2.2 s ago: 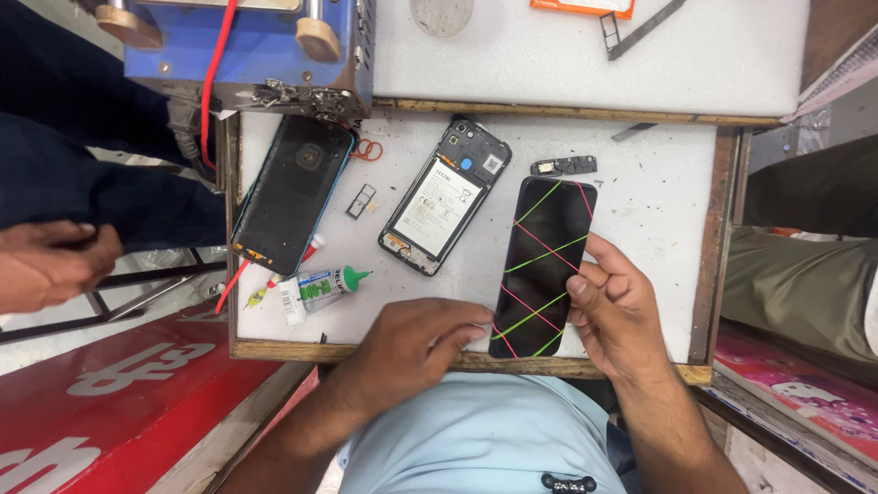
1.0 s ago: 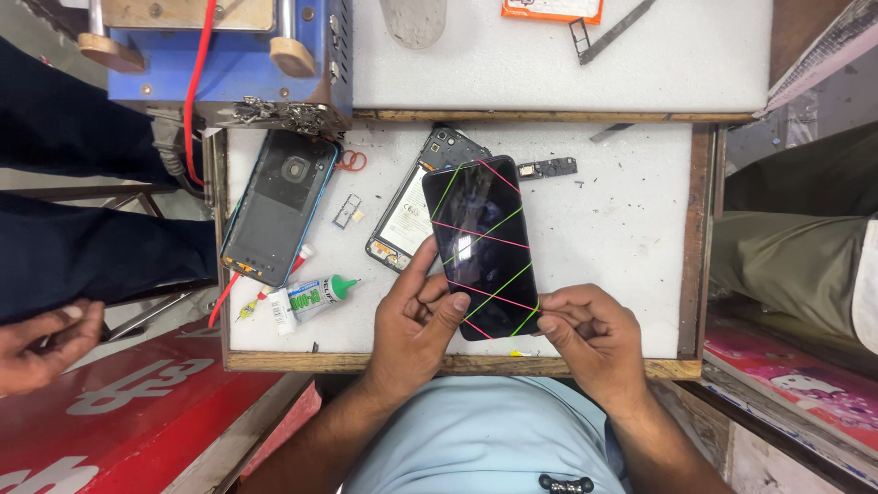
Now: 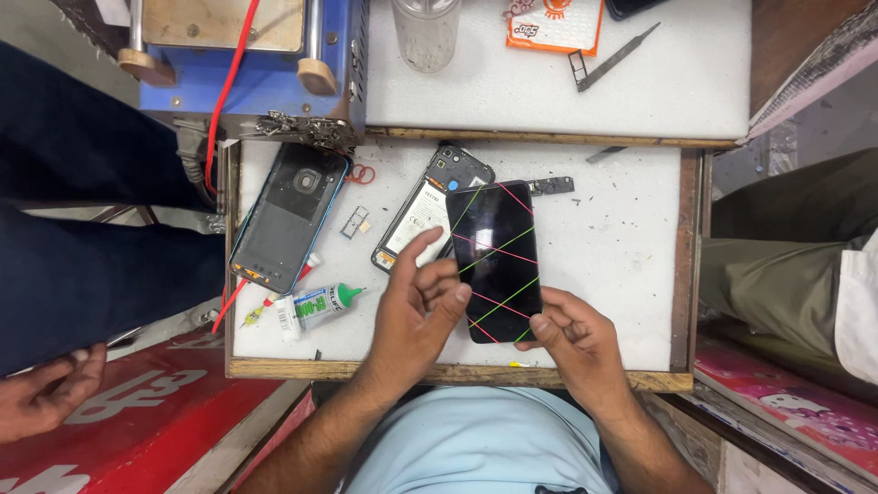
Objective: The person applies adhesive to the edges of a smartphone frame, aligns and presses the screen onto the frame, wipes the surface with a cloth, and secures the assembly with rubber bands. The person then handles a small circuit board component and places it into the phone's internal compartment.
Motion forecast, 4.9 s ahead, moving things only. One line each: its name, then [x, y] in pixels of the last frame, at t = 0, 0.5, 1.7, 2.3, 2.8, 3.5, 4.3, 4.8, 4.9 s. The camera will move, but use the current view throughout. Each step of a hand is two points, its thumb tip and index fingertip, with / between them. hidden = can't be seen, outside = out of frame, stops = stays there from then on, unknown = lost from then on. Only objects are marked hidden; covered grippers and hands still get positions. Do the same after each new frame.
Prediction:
black smartphone wrapped in rubber bands: [495, 261] [524, 272] [526, 277] [528, 288] [531, 295] [540, 301] [537, 296] [532, 299] [532, 302]
left hand: [467, 295]/[447, 237] [490, 318]/[490, 270] [487, 277]/[478, 238] [502, 272]/[505, 252] [526, 288]/[517, 259] [525, 296]/[528, 270] [508, 293]/[517, 260] stops
right hand: [537, 317]/[527, 288] [544, 305]/[542, 275] [529, 316]/[532, 284] [564, 284]/[561, 258] [570, 286]/[564, 259] [565, 297]/[554, 271] [578, 289]/[575, 260] [585, 289]/[575, 254] [586, 295]/[578, 252]

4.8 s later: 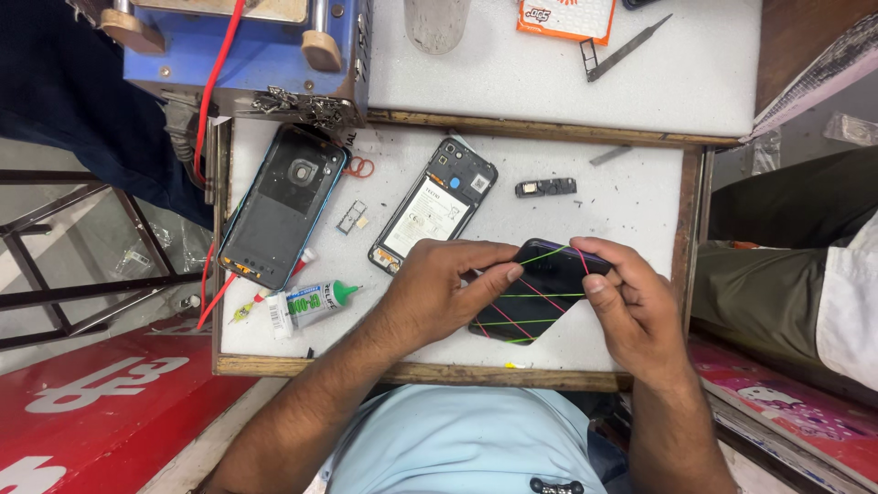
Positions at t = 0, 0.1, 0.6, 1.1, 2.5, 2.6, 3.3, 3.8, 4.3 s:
black smartphone wrapped in rubber bands: [535, 291] [535, 294] [542, 286] [533, 310] [540, 249] [545, 243] [562, 289] [562, 291] [571, 287]
left hand: [517, 276]/[522, 254] [514, 280]/[523, 255] [511, 296]/[519, 259] [506, 303]/[527, 267] [489, 307]/[495, 244] [492, 313]/[496, 247] [463, 314]/[482, 287] [468, 321]/[481, 296] [492, 329]/[497, 304]
right hand: [589, 282]/[580, 246] [590, 288]/[583, 244] [595, 284]/[592, 228] [590, 283]/[605, 236] [545, 306]/[556, 235] [549, 301]/[562, 232] [587, 285]/[598, 262] [586, 282]/[604, 258] [632, 282]/[615, 245]

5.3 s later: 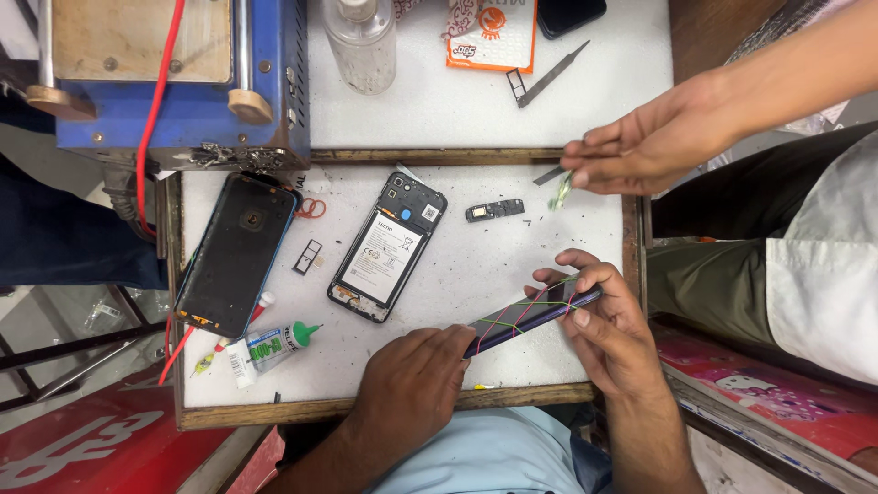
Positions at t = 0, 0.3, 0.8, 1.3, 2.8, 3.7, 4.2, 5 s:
black smartphone wrapped in rubber bands: [532, 314] [519, 300] [588, 37] [581, 79] stops
open phone body with white-labelled battery: [387, 246] [387, 246] [387, 246] [387, 246] [387, 246] [339, 281] [367, 299] [418, 303]
small green circuit board: [560, 192] [560, 192] [560, 192] [560, 192] [424, 354] [338, 371] [313, 375] [358, 287]
left hand: [462, 364]/[465, 330] [441, 331]/[448, 303] [537, 74]/[542, 82] [569, 129]/[557, 94] [424, 367]/[422, 333] [341, 371]/[342, 343] [322, 374]/[326, 347] [356, 303]/[349, 284]
right hand: [578, 314]/[579, 291] [584, 306]/[589, 264] [572, 282]/[575, 274] [573, 275]/[571, 270] [448, 355]/[440, 313] [386, 261]/[322, 251] [399, 293]/[386, 267] [438, 301]/[438, 276]

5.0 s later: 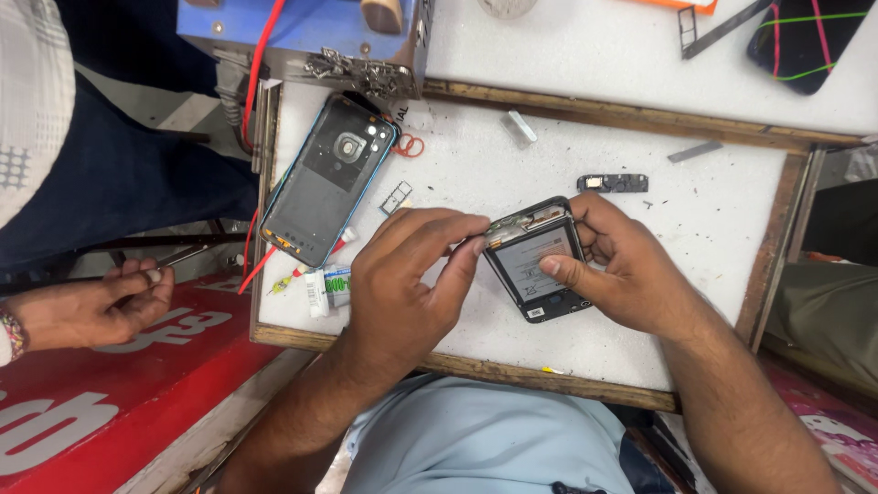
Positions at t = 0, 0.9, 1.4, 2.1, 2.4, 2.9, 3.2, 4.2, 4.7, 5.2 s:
open phone body with white-labelled battery: [536, 261] [543, 259] [547, 262] [571, 277] [568, 275] [569, 276] [568, 280] stops
small green circuit board: [499, 228] [516, 218] [520, 223] [566, 246] [569, 243] [566, 246] [555, 249] [557, 254] stops
left hand: [475, 245]/[476, 223] [489, 237]/[495, 214] [499, 239]/[503, 203] [538, 250]/[545, 223] [540, 246]/[544, 220] [543, 252]/[549, 220] [541, 265]/[549, 219] [550, 268]/[557, 221] [561, 257]/[565, 232] [563, 255]/[564, 230]
right hand: [546, 264]/[548, 237] [547, 263]/[553, 233] [559, 260]/[558, 226] [599, 247]/[607, 233] [601, 242]/[602, 232] [593, 246]/[599, 230] [593, 250]/[600, 234] [604, 253]/[594, 235] [594, 254]/[591, 232] [586, 256]/[589, 231]

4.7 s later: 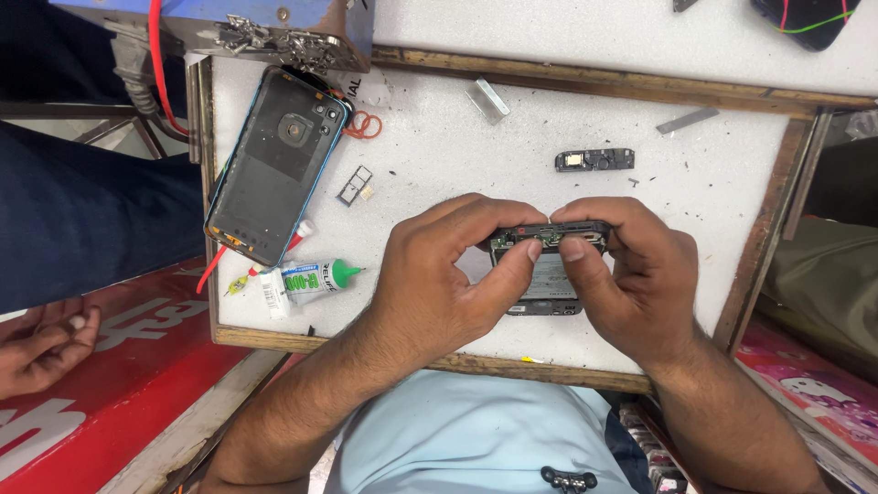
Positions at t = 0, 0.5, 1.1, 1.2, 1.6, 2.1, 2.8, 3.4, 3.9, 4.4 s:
open phone body with white-labelled battery: [547, 270] [544, 272] [544, 270] [545, 271] [548, 267] [558, 291] stops
small green circuit board: [535, 239] [537, 238] [541, 237] [541, 236] [540, 233] [505, 262] [475, 308] stops
left hand: [530, 249]/[535, 220] [533, 247]/[534, 218] [542, 254]/[542, 219] [543, 254]/[541, 218] [532, 252]/[540, 210] [502, 279]/[499, 261] [455, 316]/[452, 295] [465, 296]/[451, 293] [464, 291]/[452, 290] [462, 311]/[461, 294]
right hand: [570, 242]/[567, 217] [561, 244]/[565, 215] [562, 247]/[570, 216] [563, 246]/[569, 215] [573, 242]/[570, 209] [532, 277]/[518, 208] [504, 335]/[491, 296] [496, 330]/[481, 286] [493, 325]/[479, 282] [501, 325]/[483, 279]

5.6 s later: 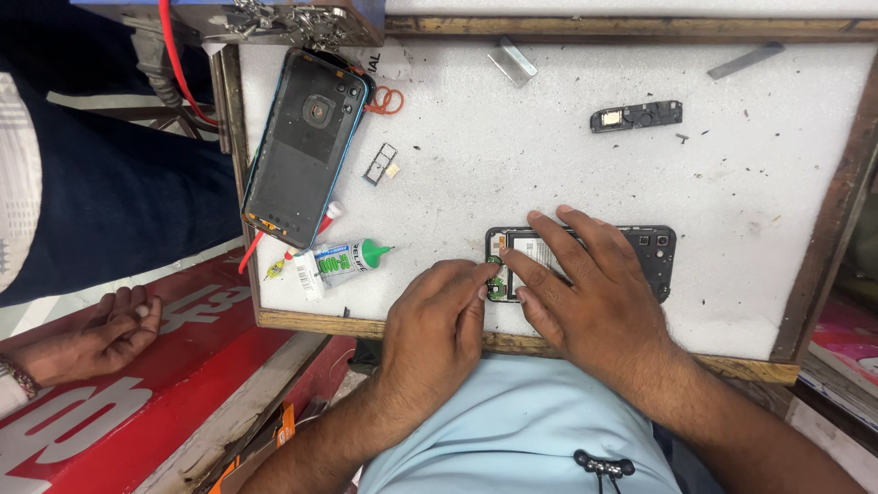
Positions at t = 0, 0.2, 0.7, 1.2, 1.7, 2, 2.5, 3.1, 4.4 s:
left hand: [477, 292]/[490, 268] [476, 285]/[489, 266] [477, 277]/[495, 263] [474, 291]/[492, 264] [475, 276]/[493, 262] [476, 275]/[493, 262] [477, 272]/[485, 254] [494, 266]/[478, 265] [494, 265]/[483, 266]

